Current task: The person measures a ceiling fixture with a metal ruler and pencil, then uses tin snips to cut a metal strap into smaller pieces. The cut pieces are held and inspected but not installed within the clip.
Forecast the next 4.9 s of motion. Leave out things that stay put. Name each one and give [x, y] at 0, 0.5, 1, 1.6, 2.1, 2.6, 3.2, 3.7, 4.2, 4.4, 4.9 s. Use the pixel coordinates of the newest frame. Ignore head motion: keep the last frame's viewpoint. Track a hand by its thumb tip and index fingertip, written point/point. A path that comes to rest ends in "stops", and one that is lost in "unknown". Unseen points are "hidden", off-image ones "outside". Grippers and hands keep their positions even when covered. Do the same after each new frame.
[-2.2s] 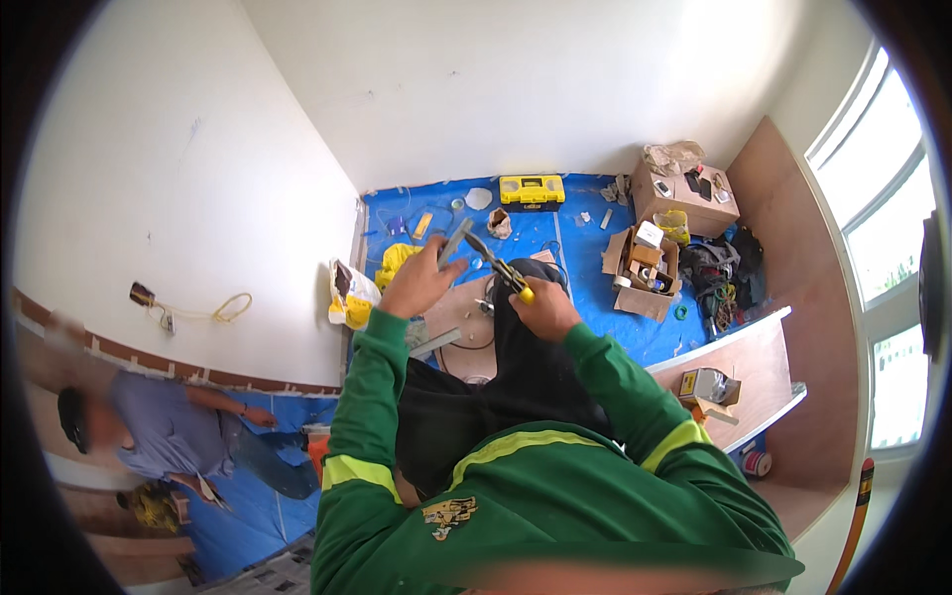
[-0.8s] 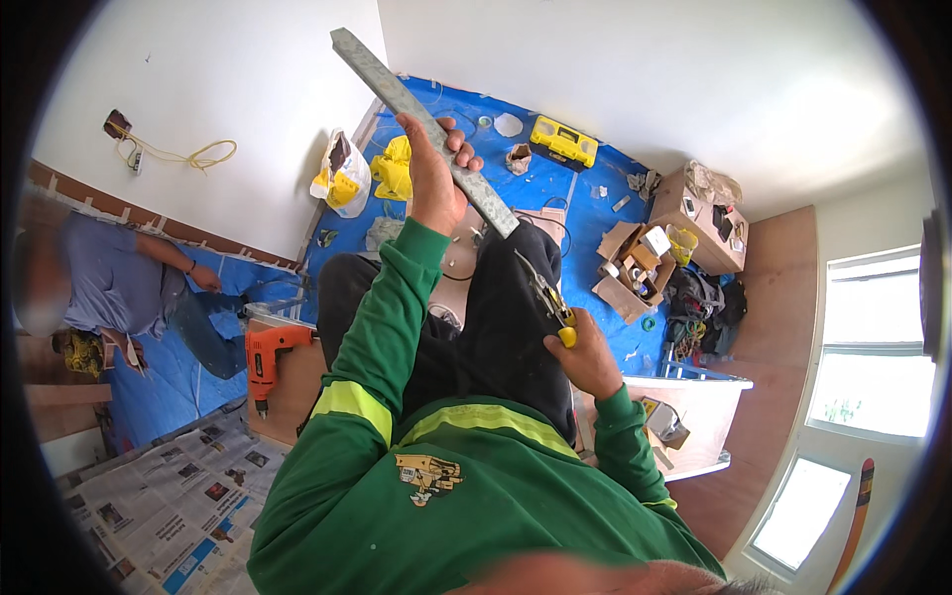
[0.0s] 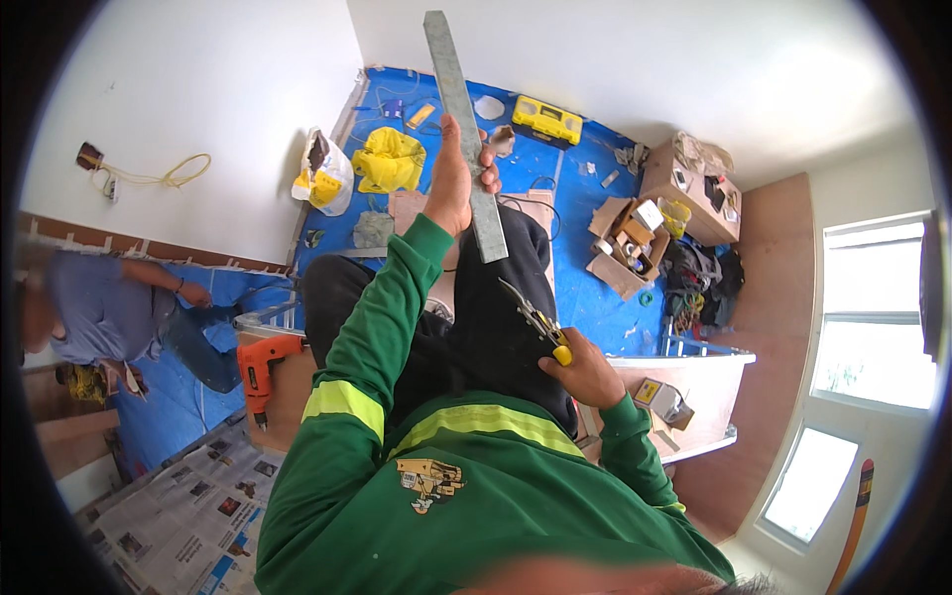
grey metal strap: [464, 134] [408, 135] [396, 132] [415, 124] [468, 145] [498, 160] [511, 155] [497, 127] [457, 141] [433, 150] [417, 152]
yellow-handled tin snips: [541, 324] [534, 296] [535, 287] [522, 293] [550, 314] [558, 321] [559, 321] [543, 313] [532, 307] [524, 308] [525, 301]
left hand: [443, 115]/[480, 137] [384, 115]/[425, 123] [377, 117]/[417, 123] [387, 114]/[439, 120] [442, 127]/[490, 145] [471, 140]/[515, 160] [491, 136]/[531, 162] [473, 104]/[520, 133] [427, 116]/[480, 134] [397, 125]/[453, 136] [418, 131]/[443, 152]
right hand: [543, 363]/[559, 337] [535, 334]/[556, 303] [532, 324]/[554, 298] [520, 341]/[541, 315] [547, 361]/[562, 345] [555, 361]/[569, 353] [556, 360]/[573, 350] [537, 355]/[551, 335] [536, 340]/[540, 322] stops

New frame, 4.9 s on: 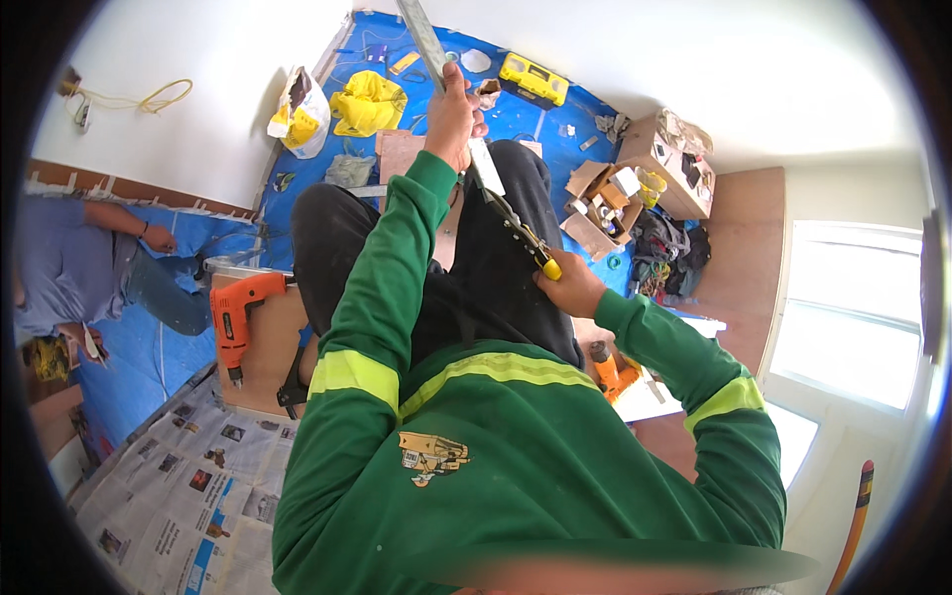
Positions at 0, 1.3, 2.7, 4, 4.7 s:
grey metal strap: [445, 77] [386, 34] [499, 58] [581, 141] [576, 148]
yellow-handled tin snips: [531, 242] [511, 217] [560, 220] [550, 253] [547, 260]
left hand: [451, 55]/[469, 81] [398, 37]/[403, 39] [532, 65]/[519, 59] [597, 160]/[591, 151] [590, 160]/[588, 149]
right hand: [537, 277]/[542, 269] [516, 261]/[536, 238] [571, 255]/[570, 214] [557, 278]/[568, 263] [544, 279]/[556, 269]

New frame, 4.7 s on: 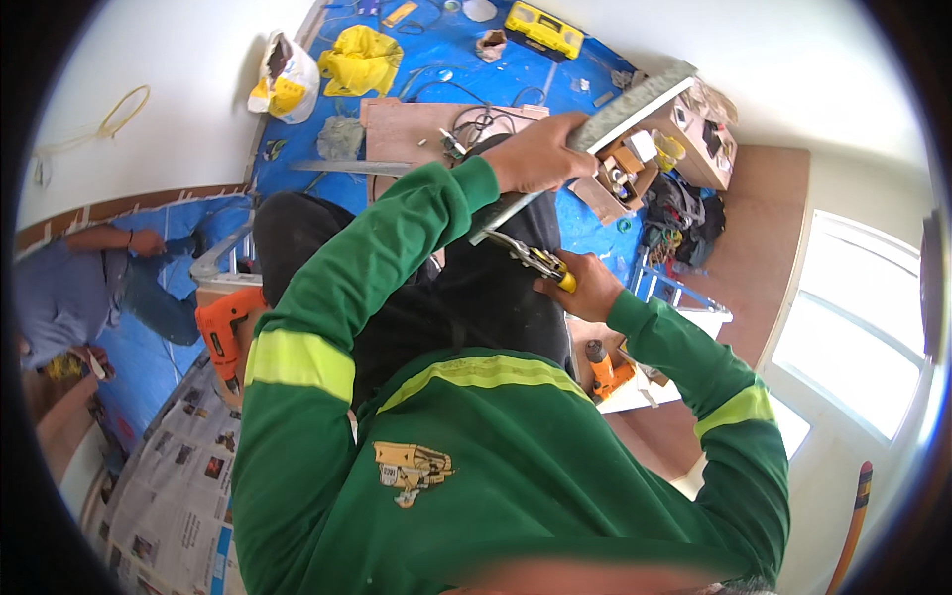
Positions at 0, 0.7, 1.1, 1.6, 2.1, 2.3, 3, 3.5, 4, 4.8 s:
grey metal strap: [583, 144] [435, 100] [219, 101] [291, 85] [226, 106] [202, 114] [213, 102] [212, 96] [185, 110] [177, 114]
yellow-handled tin snips: [543, 263] [551, 292] [497, 285] [533, 262] [483, 249] [482, 243] [475, 240] [471, 234] [459, 235] [455, 240]
left hand: [599, 164]/[598, 143] [471, 123]/[459, 103] [224, 84]/[234, 67] [264, 50]/[259, 48] [228, 80]/[223, 74] [204, 85]/[196, 82] [219, 73]/[214, 69] [218, 67]/[214, 65] [185, 86]/[180, 79] [177, 94]/[170, 87]
right hand: [538, 287]/[553, 272] [563, 334]/[574, 292] [500, 352]/[486, 326] [524, 317]/[533, 275] [486, 306]/[494, 253] [483, 305]/[489, 254] [475, 298]/[482, 247] [470, 289]/[478, 247] [461, 295]/[464, 252] [456, 295]/[463, 262]

